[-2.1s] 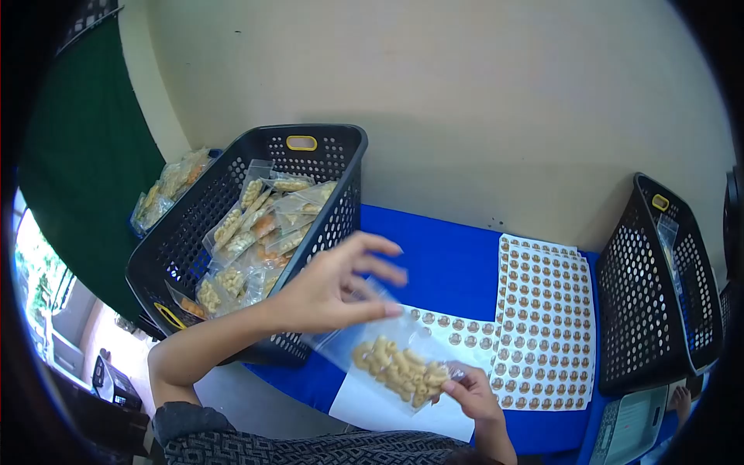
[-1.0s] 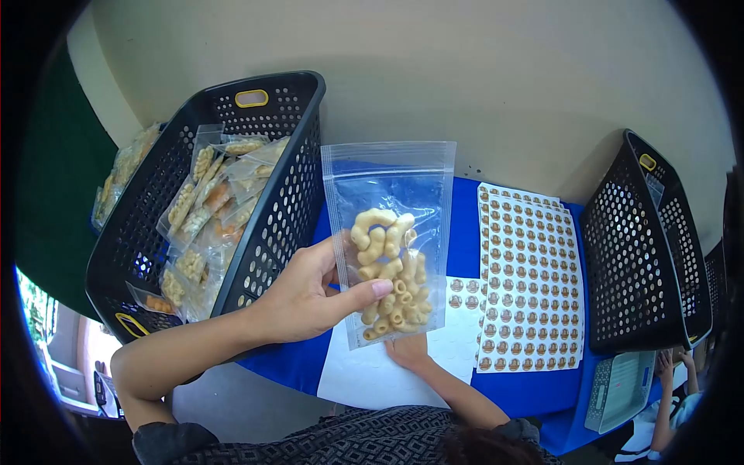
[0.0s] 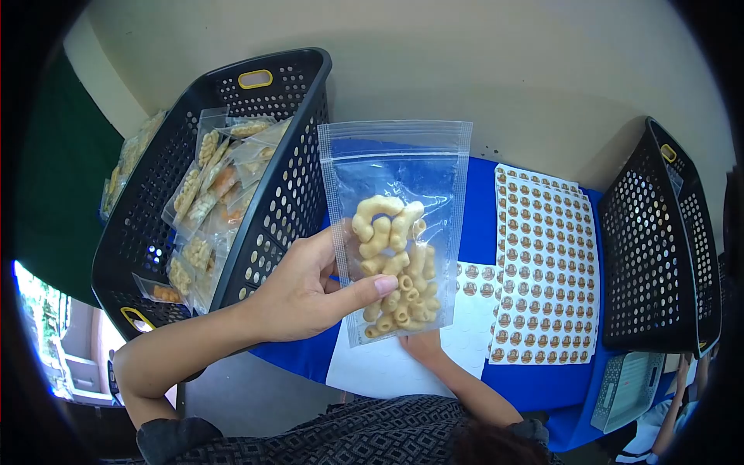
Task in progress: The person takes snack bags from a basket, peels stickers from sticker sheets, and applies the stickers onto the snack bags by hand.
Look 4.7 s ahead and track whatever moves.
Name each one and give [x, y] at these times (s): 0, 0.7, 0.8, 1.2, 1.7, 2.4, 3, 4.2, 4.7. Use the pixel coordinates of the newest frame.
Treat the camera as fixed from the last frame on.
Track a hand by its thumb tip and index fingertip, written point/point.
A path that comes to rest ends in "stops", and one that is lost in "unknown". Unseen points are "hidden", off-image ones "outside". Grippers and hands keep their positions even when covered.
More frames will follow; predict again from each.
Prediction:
clear zip bag of macaroni snacks: [396, 230] [396, 230] [395, 229] [396, 234] [396, 232] [396, 230] [409, 252] [419, 315] [430, 335]
round brown logo sticker: hidden hidden hidden hidden hidden hidden hidden [426, 349] [421, 373]
right hand: [397, 326]/[401, 302] [398, 327]/[403, 302] [398, 327]/[403, 301] [397, 330]/[402, 313] [397, 327]/[403, 320] [395, 325]/[403, 309] [444, 290]/[450, 278] [417, 417]/[428, 392] [412, 393]/[412, 352]

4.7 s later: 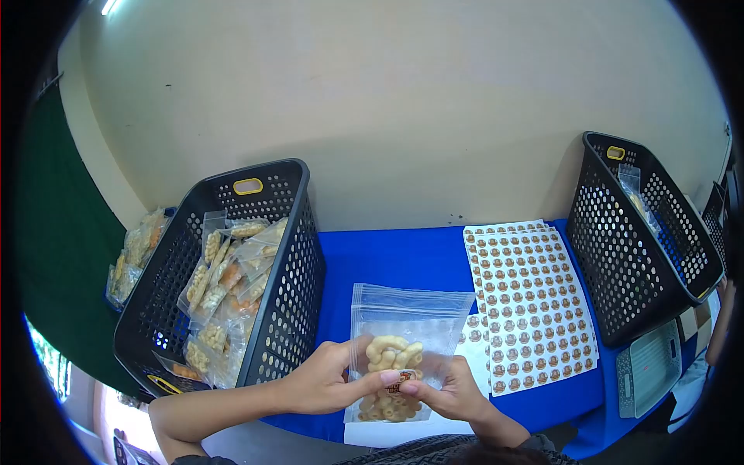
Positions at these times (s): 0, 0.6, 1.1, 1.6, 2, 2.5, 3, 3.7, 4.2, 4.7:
clear zip bag of macaroni snacks: [402, 352] [399, 368] [390, 398] [402, 387] [432, 326] [426, 374] [406, 393] [396, 398] [398, 385] [520, 294]
round brown logo sticker: [402, 380] [396, 395] [387, 417] hidden hidden hidden hidden [398, 414] [395, 407] hidden
left hand: [397, 377]/[389, 354] [394, 374]/[391, 344] [394, 384]/[393, 382] [389, 381]/[388, 378] [393, 388]/[386, 313] [390, 381]/[397, 372] [386, 375]/[396, 354] [397, 384]/[403, 371] [397, 381]/[391, 362] [397, 395]/[394, 349]
right hand: [399, 396]/[396, 370] [399, 392]/[394, 381] [408, 379]/[406, 374] [423, 377]/[421, 374] [460, 345]/[460, 335] [436, 368]/[459, 330] [446, 375]/[416, 374] [439, 373]/[467, 335] [393, 410]/[398, 379] [504, 346]/[510, 306]

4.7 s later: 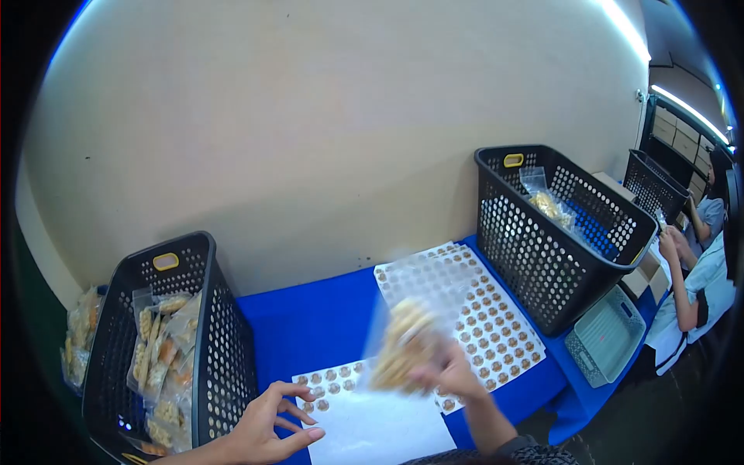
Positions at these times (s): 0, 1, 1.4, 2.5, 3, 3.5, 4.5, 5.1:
clear zip bag of macaroni snacks: hidden hidden hidden hidden hidden hidden [311, 376] [206, 394]
left hand: [321, 433]/[307, 395] [193, 404]/[185, 395] [207, 410]/[203, 403] [204, 384]/[196, 367] unknown
right hand: [411, 374]/[410, 337] [375, 448]/[367, 439] stops

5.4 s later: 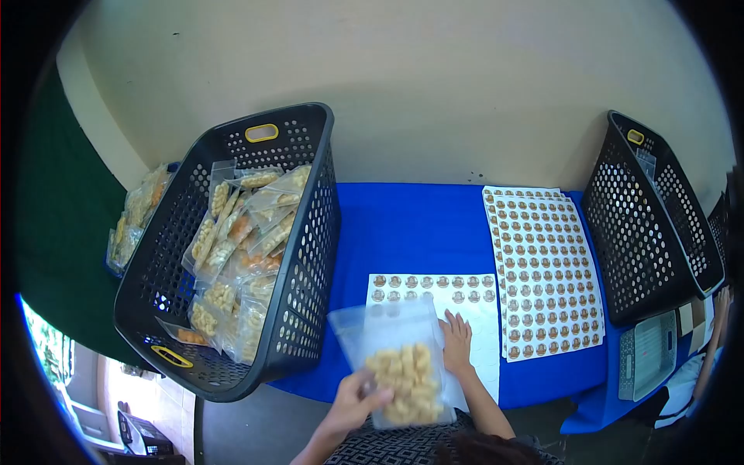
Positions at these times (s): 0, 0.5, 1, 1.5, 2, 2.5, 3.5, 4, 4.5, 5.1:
clear zip bag of macaroni snacks: [395, 363] [372, 336] [368, 335] [371, 335] [413, 340] [420, 347] [416, 352] [416, 355] [409, 354] [406, 354]
round brown logo sticker: [396, 314] [396, 314] [394, 313] [403, 313] [423, 349] [424, 359] [420, 366] [421, 368] [417, 368] [413, 369]
left hand: [388, 393]/[386, 371] [365, 339]/[377, 330] [358, 342]/[372, 329] [361, 341]/[378, 329] [413, 352]/[405, 329] [428, 368]/[413, 339] [422, 369]/[408, 343] [424, 368]/[413, 347] [421, 372]/[408, 352] [415, 365]/[402, 344]
right hand: [432, 341]/[439, 322] [421, 324]/[425, 314] [394, 305]/[396, 303] [405, 311]/[407, 308] [429, 339]/[435, 326] [427, 353]/[432, 336] [422, 364]/[429, 345] [426, 362]/[426, 353] [420, 371]/[421, 354] [423, 367]/[420, 360]

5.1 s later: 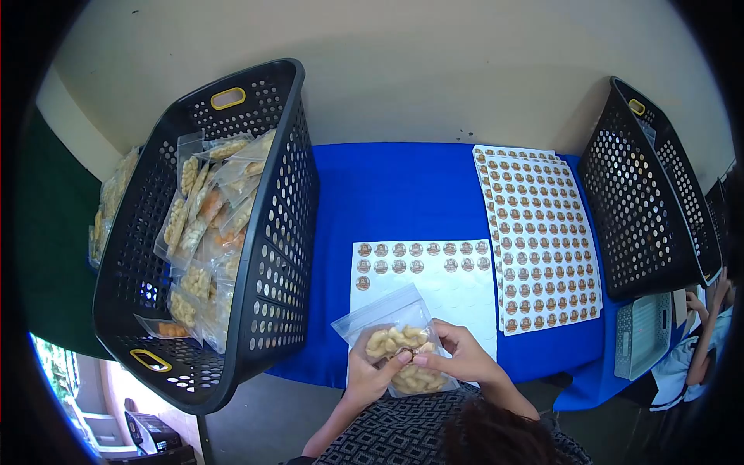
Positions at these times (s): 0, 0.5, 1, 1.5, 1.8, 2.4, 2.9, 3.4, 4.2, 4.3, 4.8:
clear zip bag of macaroni snacks: [398, 342] [399, 338] [402, 343] [402, 346] [403, 345] [401, 351] [404, 341] [416, 363] [416, 357] [416, 359] [422, 360]
round brown logo sticker: [406, 355] [408, 350] [411, 352] [411, 354] [411, 352] [409, 353] [411, 350] [421, 375] [419, 367] [418, 367] [422, 372]
left hand: [409, 354]/[393, 329] [414, 359]/[393, 327] [413, 355]/[396, 329] [406, 350]/[399, 332] [406, 347]/[400, 334] [403, 346]/[395, 331] [414, 355]/[401, 327] [395, 337]/[391, 340] [401, 332]/[388, 311] [397, 334]/[385, 311] [411, 335]/[410, 336]
right hand: [417, 358]/[413, 348] [417, 350]/[422, 346] [413, 350]/[414, 338] [416, 355]/[413, 334] [420, 360]/[412, 331] [414, 345]/[418, 340] [416, 340]/[415, 334] [410, 347]/[408, 337] [422, 342]/[422, 340] [422, 341]/[421, 338] [425, 332]/[427, 336]

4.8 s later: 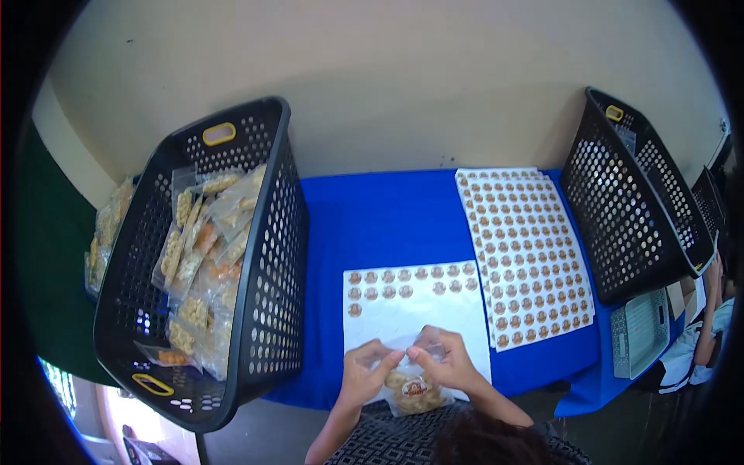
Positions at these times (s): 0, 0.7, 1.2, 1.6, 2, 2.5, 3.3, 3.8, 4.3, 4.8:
clear zip bag of macaroni snacks: [412, 378] [407, 334] [411, 372] [406, 368] [411, 334] [419, 375] [449, 291] hidden hidden hidden
left hand: [400, 355]/[400, 356] [414, 374]/[377, 318] [392, 350]/[393, 351] [398, 350]/[398, 348] [409, 362]/[393, 327] [390, 348]/[402, 348] [382, 343]/[378, 318] [395, 366]/[392, 343] outside [209, 321]/[194, 307]
right hand: [413, 351]/[415, 355] [424, 344]/[411, 334] [406, 358]/[401, 344] [415, 351]/[409, 347] [419, 347]/[410, 332] [416, 340]/[412, 343] [472, 343]/[467, 319] [657, 219]/[643, 214] [385, 355]/[388, 341] [378, 362]/[381, 351]

